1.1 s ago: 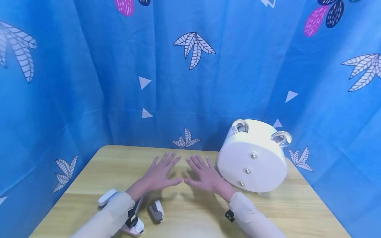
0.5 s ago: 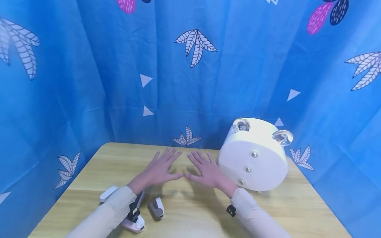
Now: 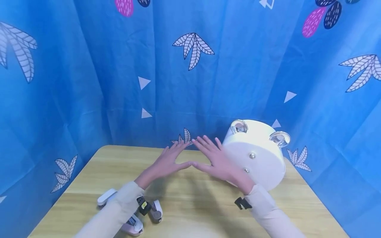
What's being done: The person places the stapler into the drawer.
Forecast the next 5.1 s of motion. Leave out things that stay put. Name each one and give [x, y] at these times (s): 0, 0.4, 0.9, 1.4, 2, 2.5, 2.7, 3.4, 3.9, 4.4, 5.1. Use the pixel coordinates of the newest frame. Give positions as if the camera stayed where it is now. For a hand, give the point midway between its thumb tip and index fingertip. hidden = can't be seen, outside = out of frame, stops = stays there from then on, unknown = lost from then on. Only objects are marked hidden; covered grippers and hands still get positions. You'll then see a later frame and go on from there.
white round drawer organizer with ears: [255, 151] [255, 151] [255, 151] [252, 151] [244, 150] [218, 145] [208, 143] [197, 141] stops
white drawer with arched front: [252, 154] [252, 154] [252, 154] [253, 154] [246, 153] [219, 149] [209, 147] [198, 144] stops
white drawer with rectangular front: [248, 170] [248, 170] [248, 170] [246, 170] [240, 169] [216, 165] [206, 163] [196, 160] stops
left hand: [188, 152] [200, 141] [210, 138] [220, 141] [214, 142] [188, 140] [178, 140] [167, 138] [162, 136] [186, 148] [198, 146]
right hand: [191, 152] [230, 132] [292, 128] [284, 151] [274, 150] [245, 142] [234, 139] [222, 135] [221, 134] [217, 127] [218, 128]

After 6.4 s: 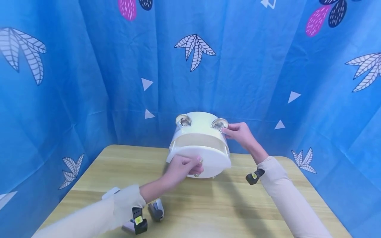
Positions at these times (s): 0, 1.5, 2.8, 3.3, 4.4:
white drawer with arched front: [199, 157] [199, 173] stops
gray and white mini stapler: [156, 211] [156, 211] [158, 209] [151, 192] [177, 140]
left hand: [200, 163] [170, 207] [153, 210] [146, 193] [173, 140]

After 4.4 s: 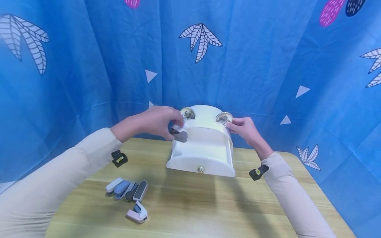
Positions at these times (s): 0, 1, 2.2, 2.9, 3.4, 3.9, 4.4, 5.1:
gray and white mini stapler: [179, 134] [195, 142] [189, 147] stops
pink mini stapler with gray base: [141, 190] [141, 190] [141, 190] [141, 190] [141, 190] [138, 193] [144, 189] [149, 152]
left hand: [175, 134] [192, 141] [174, 137] [143, 164] [143, 185] [143, 187] [144, 184] [146, 149]

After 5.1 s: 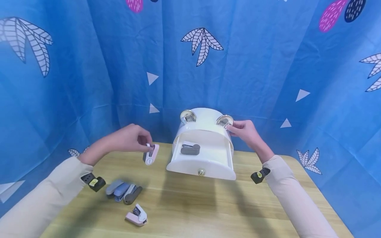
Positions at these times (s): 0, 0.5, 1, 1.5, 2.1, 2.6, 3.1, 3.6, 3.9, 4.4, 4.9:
pink mini stapler with gray base: [151, 154] [171, 136] [203, 132] [216, 137] [213, 143] [212, 148] [209, 148] [210, 150] [210, 154] stops
left hand: [148, 151] [165, 132] [196, 129] [211, 136] [208, 141] [206, 146] [202, 147] [203, 147] [203, 144] [203, 142] [204, 136]

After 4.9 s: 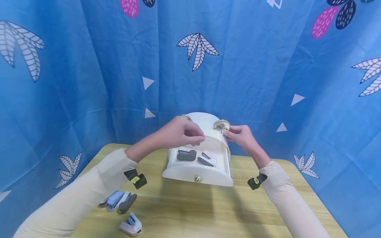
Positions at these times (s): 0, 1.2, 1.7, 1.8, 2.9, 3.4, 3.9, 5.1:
white drawer with arched front: [198, 176] [198, 176] [199, 176] [199, 176] [201, 150] [201, 146] stops
left hand: [201, 141] [197, 189] [201, 185] [201, 184] [203, 157] [203, 152] [201, 153] [200, 165]

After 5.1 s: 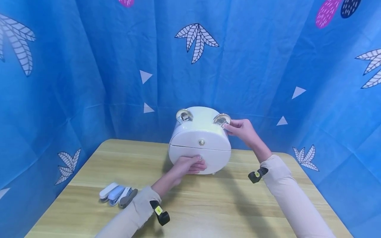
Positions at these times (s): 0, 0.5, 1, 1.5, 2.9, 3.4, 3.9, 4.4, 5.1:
white drawer with rectangular front: [200, 157] [199, 165] [199, 175] [199, 180] stops
white mini stapler with gray base: [107, 192] [107, 192] [107, 192] [107, 192] [107, 192] [107, 192] [110, 190] [109, 188] [120, 177]
left hand: [200, 160] [201, 169] [199, 180] [199, 186] [131, 171] [112, 183] [105, 189] [101, 186] [113, 172]

